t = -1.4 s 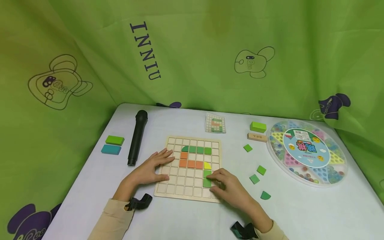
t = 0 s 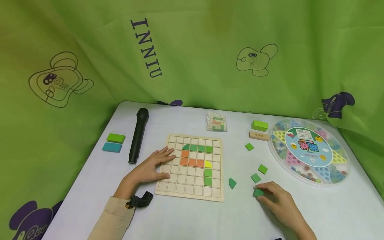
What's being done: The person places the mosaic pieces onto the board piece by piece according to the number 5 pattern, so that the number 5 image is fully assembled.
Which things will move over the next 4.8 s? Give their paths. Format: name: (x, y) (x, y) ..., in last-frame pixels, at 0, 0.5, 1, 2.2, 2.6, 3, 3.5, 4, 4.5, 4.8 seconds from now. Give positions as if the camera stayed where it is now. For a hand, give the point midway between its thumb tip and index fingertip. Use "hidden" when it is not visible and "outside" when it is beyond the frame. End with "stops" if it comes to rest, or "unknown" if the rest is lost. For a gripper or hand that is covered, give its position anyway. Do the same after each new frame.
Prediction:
dark green quarter-circle tile: (258, 193) (218, 192) (207, 191) stops
light green square tile: (250, 147) (250, 147) (250, 147) (250, 147) (250, 147) (250, 147) (239, 154) (207, 180) (199, 191) (199, 190)
right hand: (257, 194) (217, 194) (205, 193) (224, 183) (252, 155) (251, 149) (240, 155) (208, 181) (198, 192) (198, 192)

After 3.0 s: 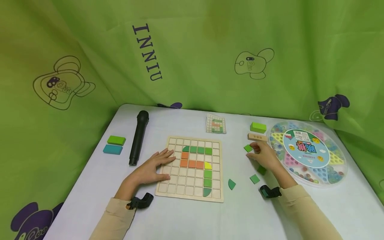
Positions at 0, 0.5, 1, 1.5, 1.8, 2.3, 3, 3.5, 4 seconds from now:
light green square tile: (248, 148) (238, 155) (207, 181) (199, 191) stops
light green square tile: (262, 171) (262, 171) (262, 171) (262, 171) (262, 171) (262, 171) (262, 170) (261, 171) (219, 183)
right hand: (250, 151) (238, 156) (208, 182) (198, 193) (198, 193) (201, 192) (262, 171) (262, 173) (220, 185)

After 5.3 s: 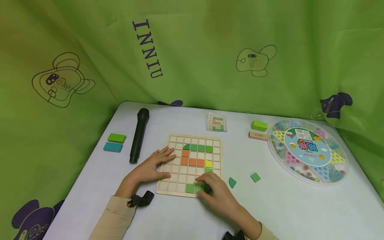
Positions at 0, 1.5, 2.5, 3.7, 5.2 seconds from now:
dark green quarter-circle tile: (232, 182) (185, 186) (181, 187) stops
right hand: (197, 188) (184, 188) (180, 190) (255, 177) unknown

